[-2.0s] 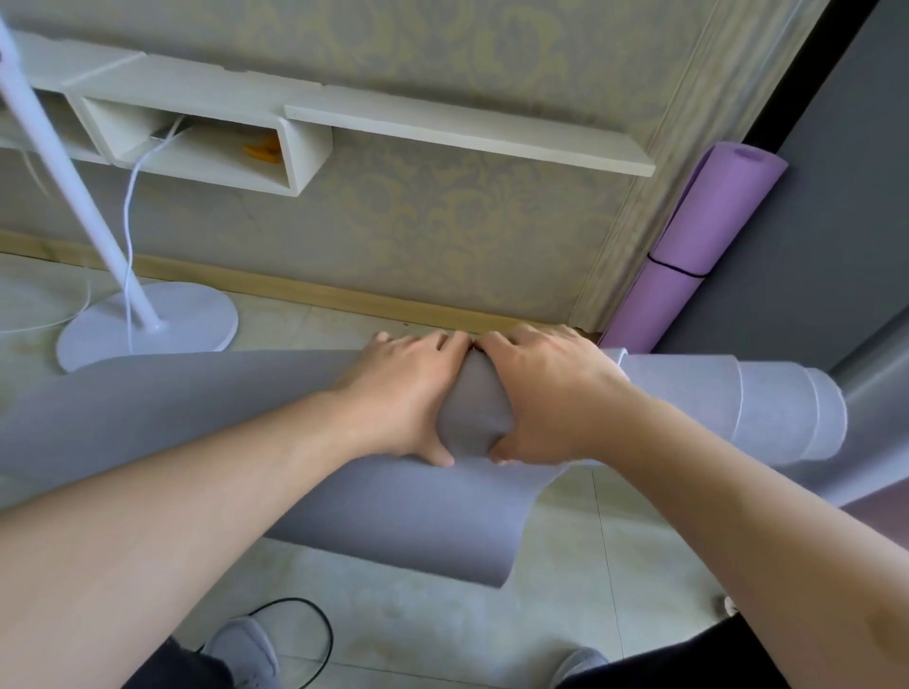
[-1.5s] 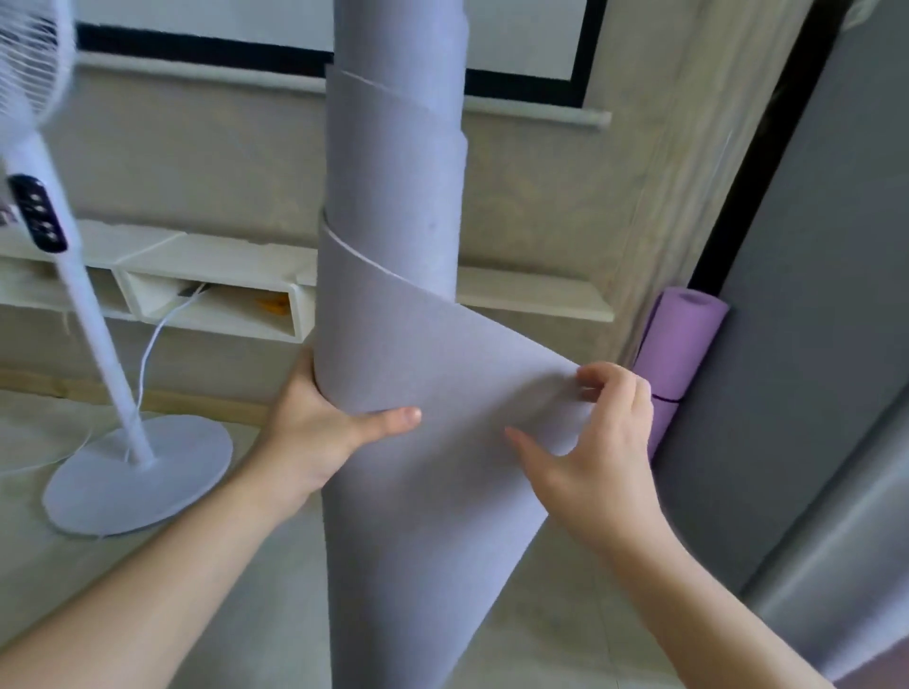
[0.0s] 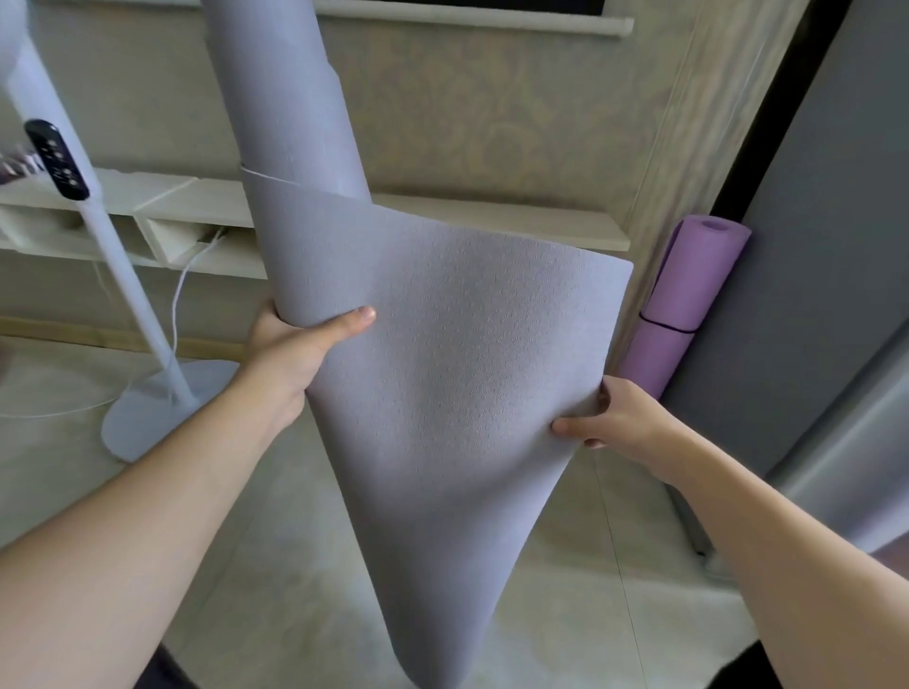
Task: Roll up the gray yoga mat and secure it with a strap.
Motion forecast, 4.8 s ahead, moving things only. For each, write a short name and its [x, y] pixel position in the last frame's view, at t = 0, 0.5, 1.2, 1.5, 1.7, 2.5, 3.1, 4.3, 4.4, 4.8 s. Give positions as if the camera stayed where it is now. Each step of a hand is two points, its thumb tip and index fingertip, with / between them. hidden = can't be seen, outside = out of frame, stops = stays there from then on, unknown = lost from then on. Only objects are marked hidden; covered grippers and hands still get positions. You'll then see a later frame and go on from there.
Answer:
gray yoga mat: [405, 341] [389, 331] [415, 349] [429, 363] [453, 372] [449, 373] [505, 391] [523, 409] [526, 414] [503, 450]
left hand: [373, 315]/[330, 293] [338, 289]/[303, 281] [390, 292]/[369, 288] [435, 316]/[409, 297] [453, 351]/[448, 318] [461, 322]/[409, 270] [525, 352]/[490, 302] [583, 80]/[568, 245] [615, 120]/[585, 243] [545, 254]/[614, 215]
right hand: [551, 430]/[561, 401] [546, 473]/[555, 460] [534, 420]/[510, 399] [429, 457]/[482, 342] [461, 443]/[468, 356] [483, 442]/[471, 389] [561, 385]/[537, 399] [600, 400]/[577, 417] [600, 398]/[575, 414] [602, 408]/[557, 417]

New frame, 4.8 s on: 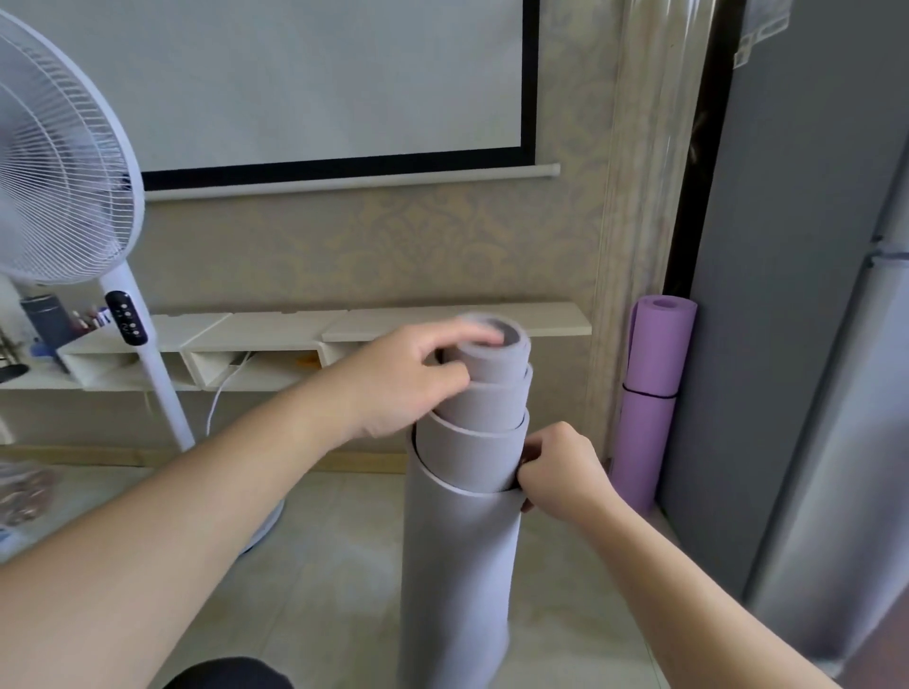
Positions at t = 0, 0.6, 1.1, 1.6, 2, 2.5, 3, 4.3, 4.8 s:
gray yoga mat: [462, 519] [445, 577] [477, 550] [497, 552] [505, 550] [501, 543] [500, 533] [493, 535] [496, 528]
left hand: [464, 372]/[507, 341] [480, 486]/[465, 403] [449, 446]/[448, 425] [463, 434]/[469, 401] [475, 453]/[483, 426] [483, 431]/[480, 423] [481, 498]/[484, 483] [464, 463]/[455, 479] [460, 470]/[452, 482]
right hand: [549, 478]/[516, 489] [520, 455]/[490, 454] [492, 423]/[471, 416] [498, 425]/[479, 432] [532, 460]/[528, 457] [489, 455]/[495, 448] [495, 439]/[539, 464] [479, 442]/[511, 467] [527, 447]/[513, 459]

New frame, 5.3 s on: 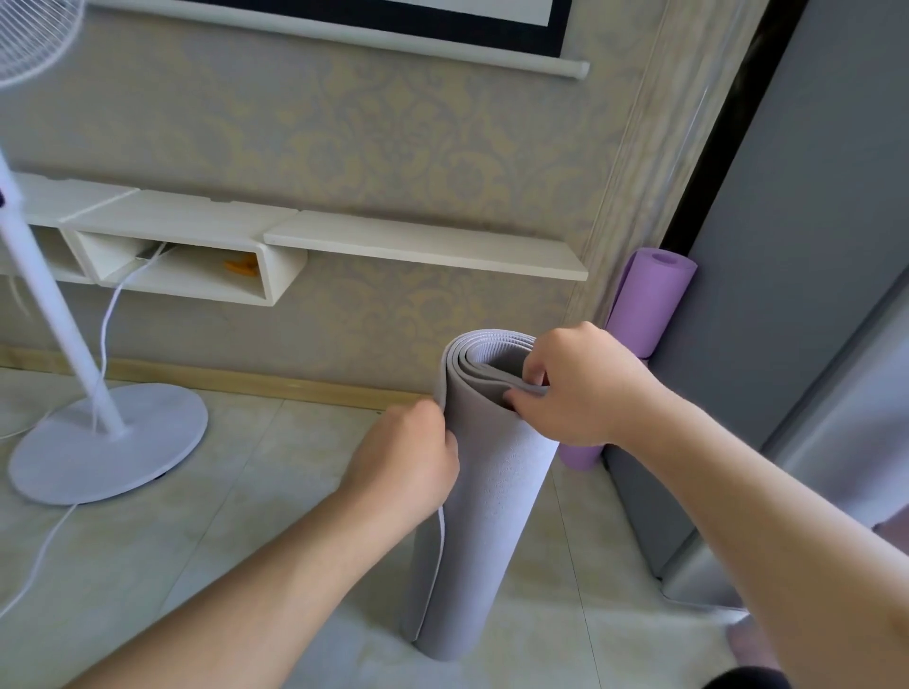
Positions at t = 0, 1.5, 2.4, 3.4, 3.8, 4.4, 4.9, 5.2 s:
gray yoga mat: [480, 504] [494, 523] [493, 511] [506, 513] [503, 497] [555, 530] [591, 581] [591, 619]
left hand: [431, 422]/[423, 446] [494, 454]/[470, 449] [533, 433]/[484, 329] [543, 438]/[494, 333] [537, 424]/[478, 331] [643, 480]/[544, 331] [747, 675]/[737, 540] outside/[763, 647]
right hand: [511, 393]/[556, 397] [469, 417]/[520, 412] [536, 375]/[491, 366] [536, 355]/[539, 369] [521, 370]/[514, 311] [577, 413]/[607, 375] [737, 605]/[723, 599] outside

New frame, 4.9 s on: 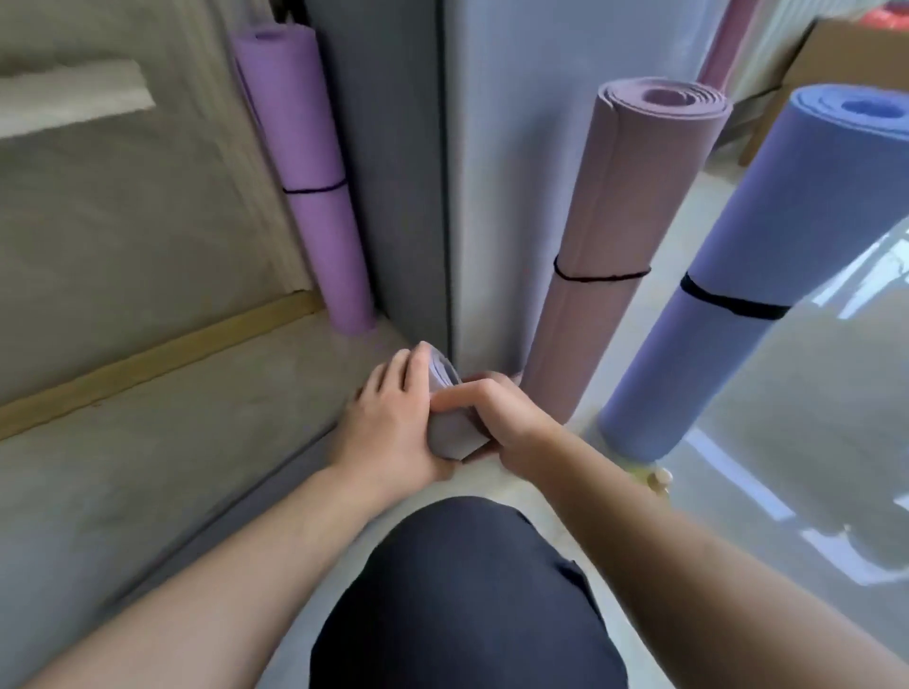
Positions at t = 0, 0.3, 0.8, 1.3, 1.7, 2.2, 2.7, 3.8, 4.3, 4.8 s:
gray yoga mat: [277, 490] [318, 510] [313, 524] [299, 508] outside outside outside outside outside outside
black elastic strap: hidden [589, 584] [570, 589] [462, 401] outside outside outside outside outside [85, 517]
left hand: [462, 466]/[425, 347] [509, 501]/[501, 415] [517, 528]/[519, 439] [380, 450]/[348, 323] outside outside outside outside outside outside
right hand: [429, 415]/[433, 410] [529, 463]/[512, 472] [579, 591]/[579, 591] [448, 377]/[453, 364] outside outside outside outside outside outside

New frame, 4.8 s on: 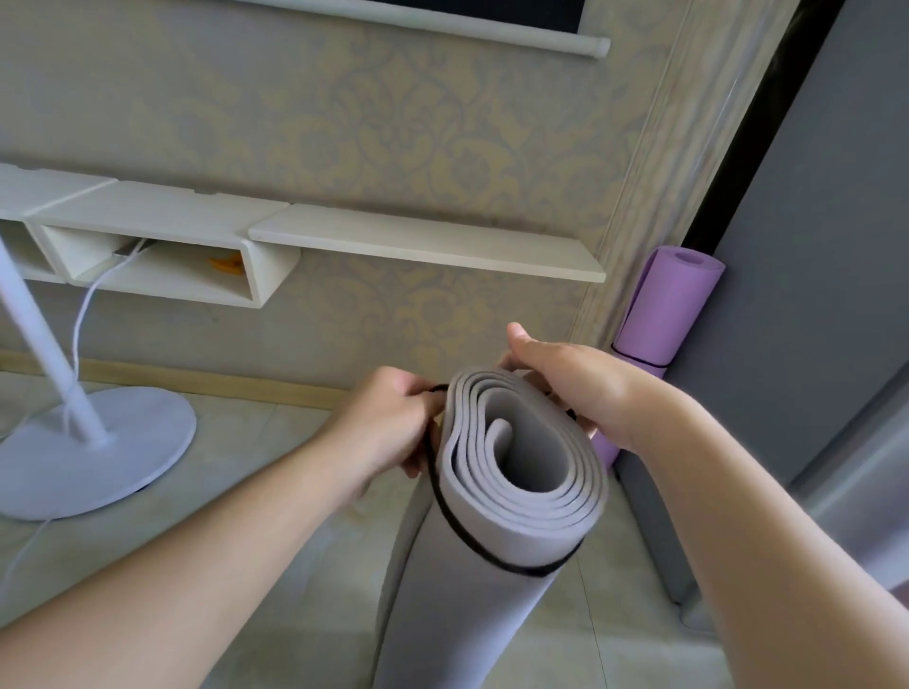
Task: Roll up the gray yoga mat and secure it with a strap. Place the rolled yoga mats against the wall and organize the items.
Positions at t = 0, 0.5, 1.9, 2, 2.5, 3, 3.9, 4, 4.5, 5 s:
gray yoga mat: [469, 568] [449, 563] [449, 563] [449, 563] [515, 474] [676, 406] [656, 417] [649, 415] [647, 444] [647, 444]
black elastic strap: [490, 557] [459, 557] [430, 651] [435, 650] [678, 432] stops
left hand: [441, 401]/[441, 434] [421, 405]/[412, 427] [376, 587]/[370, 608] [375, 534]/[377, 584] [461, 450]/[480, 446] [658, 375]/[646, 366] [663, 400]/[645, 387] [661, 405]/[642, 393] [849, 488]/[863, 515] outside
right hand: [509, 323]/[490, 388] [520, 441]/[492, 468] [507, 596]/[495, 608] [510, 593]/[494, 588] [541, 547]/[553, 466] [688, 412]/[736, 380] [698, 418]/[723, 430] [710, 421]/[729, 435] outside outside

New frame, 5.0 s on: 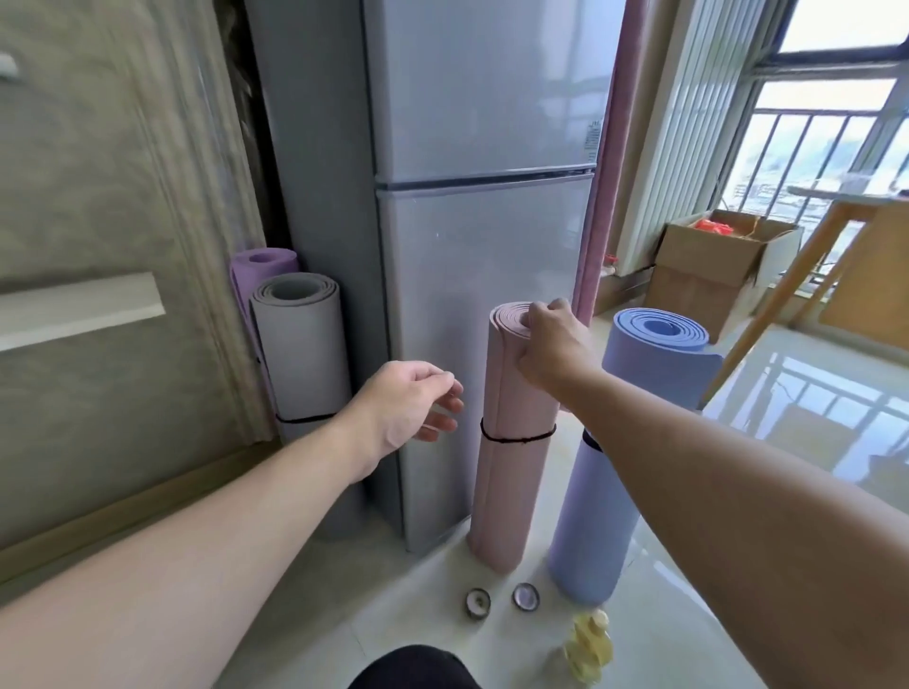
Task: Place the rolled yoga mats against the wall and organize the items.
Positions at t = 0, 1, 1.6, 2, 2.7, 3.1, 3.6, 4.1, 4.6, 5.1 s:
gray yoga mat: [308, 391] [308, 391] [308, 391] [308, 391] [235, 383] [244, 372] [268, 367] [305, 390] stops
dusty pink rolled yoga mat: [514, 433] [226, 425] [236, 342] [233, 378] [210, 364] [217, 362] stops
blue rolled yoga mat: [614, 469] [614, 469] [614, 469] [614, 469] [614, 469] [614, 469] [614, 469] [614, 469] [648, 460] [614, 431]
left hand: [445, 378]/[457, 400] [203, 352]/[111, 298] [217, 352]/[175, 336] [219, 356]/[186, 330] [256, 399]/[253, 374] [278, 402]/[266, 374] [291, 393]/[274, 367] [341, 366]/[350, 344] [590, 388]/[607, 374] [534, 393]/[548, 389]
right hand: [536, 349]/[536, 324] [153, 293]/[147, 236] [225, 319]/[208, 292] [207, 308]/[204, 272] [192, 325]/[177, 295] [278, 324]/[277, 292] [309, 320]/[291, 288] [409, 347]/[403, 310] [647, 390]/[669, 344] [633, 354]/[635, 317]

